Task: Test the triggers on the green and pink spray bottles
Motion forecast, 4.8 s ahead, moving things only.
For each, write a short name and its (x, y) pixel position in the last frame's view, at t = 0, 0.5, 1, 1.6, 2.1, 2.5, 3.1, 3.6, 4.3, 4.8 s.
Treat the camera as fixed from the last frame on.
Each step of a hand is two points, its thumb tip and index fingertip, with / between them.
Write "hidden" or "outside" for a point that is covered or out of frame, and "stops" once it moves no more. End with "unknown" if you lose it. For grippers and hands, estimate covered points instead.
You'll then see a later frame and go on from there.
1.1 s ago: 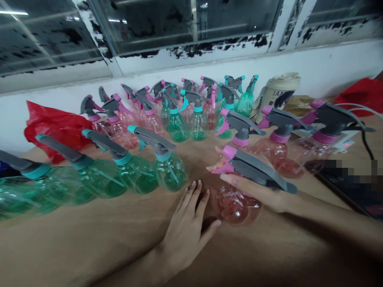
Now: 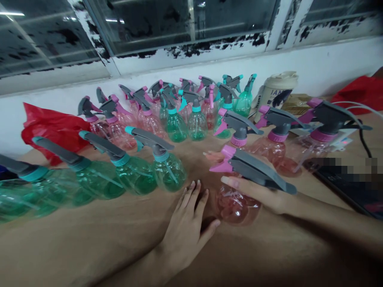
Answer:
right hand: (224, 182)/(213, 162) (224, 183)/(213, 162) (224, 181)/(216, 176) (225, 180)/(215, 175) (225, 183)/(211, 164) (225, 182)/(209, 166) (226, 178)/(221, 179) (225, 185)/(213, 174) (225, 183)/(210, 162) (225, 180)/(220, 175)

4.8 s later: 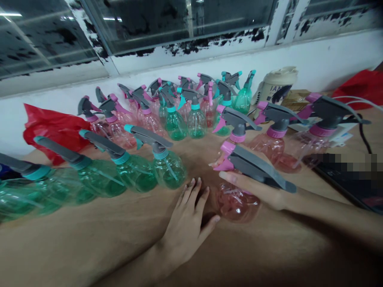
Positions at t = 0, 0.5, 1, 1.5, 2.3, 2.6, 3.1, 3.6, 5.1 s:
pink spray bottle: (241, 191) (241, 192) (241, 192) (234, 199) (202, 161) (199, 157) stops
pink spray bottle: (237, 140) (237, 140) (237, 140) (237, 140) (237, 140) (237, 140) (237, 140) (237, 149) (296, 200)
left hand: (216, 217)/(209, 190) (216, 216)/(208, 189) (228, 232)/(215, 187) (228, 231)/(217, 191) (212, 219)/(205, 195) (211, 217)/(209, 197) (206, 209)/(209, 196) (214, 208)/(216, 200) (243, 237)/(233, 189)
right hand: (222, 176)/(219, 171) (223, 178)/(222, 171) (220, 197)/(215, 159) (221, 213)/(219, 169) (199, 168)/(210, 148) (200, 164)/(211, 139) (252, 154)/(252, 143) (230, 154)/(240, 138) (262, 172)/(262, 173)

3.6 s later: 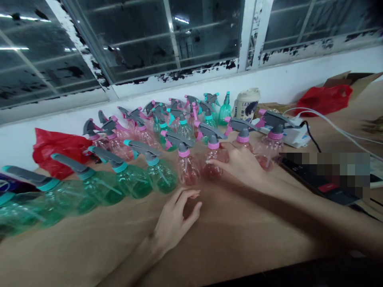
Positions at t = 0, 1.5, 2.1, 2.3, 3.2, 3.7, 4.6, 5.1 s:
pink spray bottle: (214, 155) (239, 183) (224, 173) (221, 169) (220, 166) (222, 168) (219, 165) (220, 166)
left hand: (198, 204)/(200, 198) (226, 231)/(215, 189) (216, 218)/(210, 191) stops
right hand: (209, 160)/(219, 146) (223, 169)/(226, 170) (216, 161)/(220, 166) (214, 161)/(212, 159) (214, 159)/(214, 161) (216, 159)/(219, 163) (214, 161)/(211, 159) (214, 158)/(216, 163)

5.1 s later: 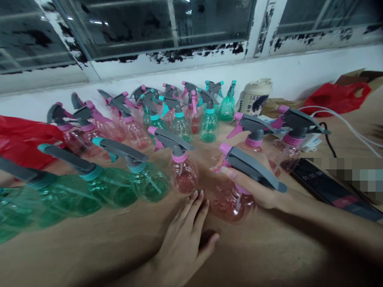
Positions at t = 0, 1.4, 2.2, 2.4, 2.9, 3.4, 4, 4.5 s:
right hand: (222, 170)/(223, 176) (220, 179)/(214, 168) (223, 177)/(221, 178) (221, 180)/(212, 170) unknown

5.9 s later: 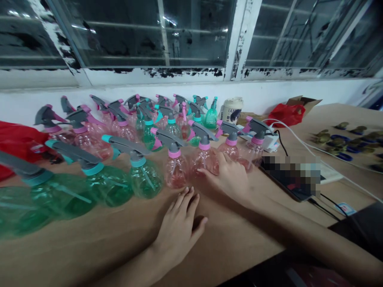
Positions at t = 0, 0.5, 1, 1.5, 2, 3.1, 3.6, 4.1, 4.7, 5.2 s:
pink spray bottle: (229, 150) (229, 150) (230, 149) (243, 170) (251, 189) (239, 179) (235, 176) (226, 171) (225, 170) (221, 171)
left hand: (203, 218)/(199, 197) (202, 217)/(200, 196) (209, 211)/(211, 199) (229, 201)/(221, 178) (251, 222)/(237, 180) (212, 227)/(211, 198) (212, 227)/(212, 199) (207, 221)/(207, 193) (204, 216)/(204, 189) (203, 217)/(201, 188)
right hand: (202, 169)/(213, 151) (242, 158)/(243, 152) (229, 155)/(233, 141) (240, 181)/(246, 162) (250, 193)/(242, 166) (230, 167)/(232, 170) (226, 166)/(227, 169) (219, 161)/(221, 165) (215, 160)/(217, 166) (212, 164)/(211, 167)

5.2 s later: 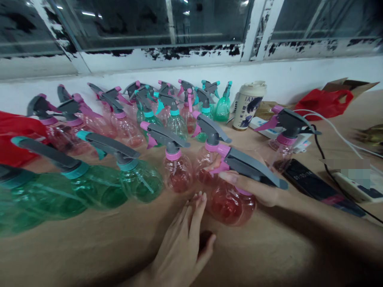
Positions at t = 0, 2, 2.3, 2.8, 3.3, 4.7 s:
pink spray bottle: (236, 192) (235, 191) (235, 190) (235, 190) (237, 195) (241, 199)
left hand: (206, 232)/(206, 198) (209, 236)/(209, 204) (209, 236)/(208, 205) (209, 234)/(206, 207) stops
right hand: (221, 176)/(220, 178) (220, 176)/(212, 169) (220, 176)/(213, 167) (220, 175)/(215, 170) (222, 174)/(228, 183) (221, 178)/(229, 183)

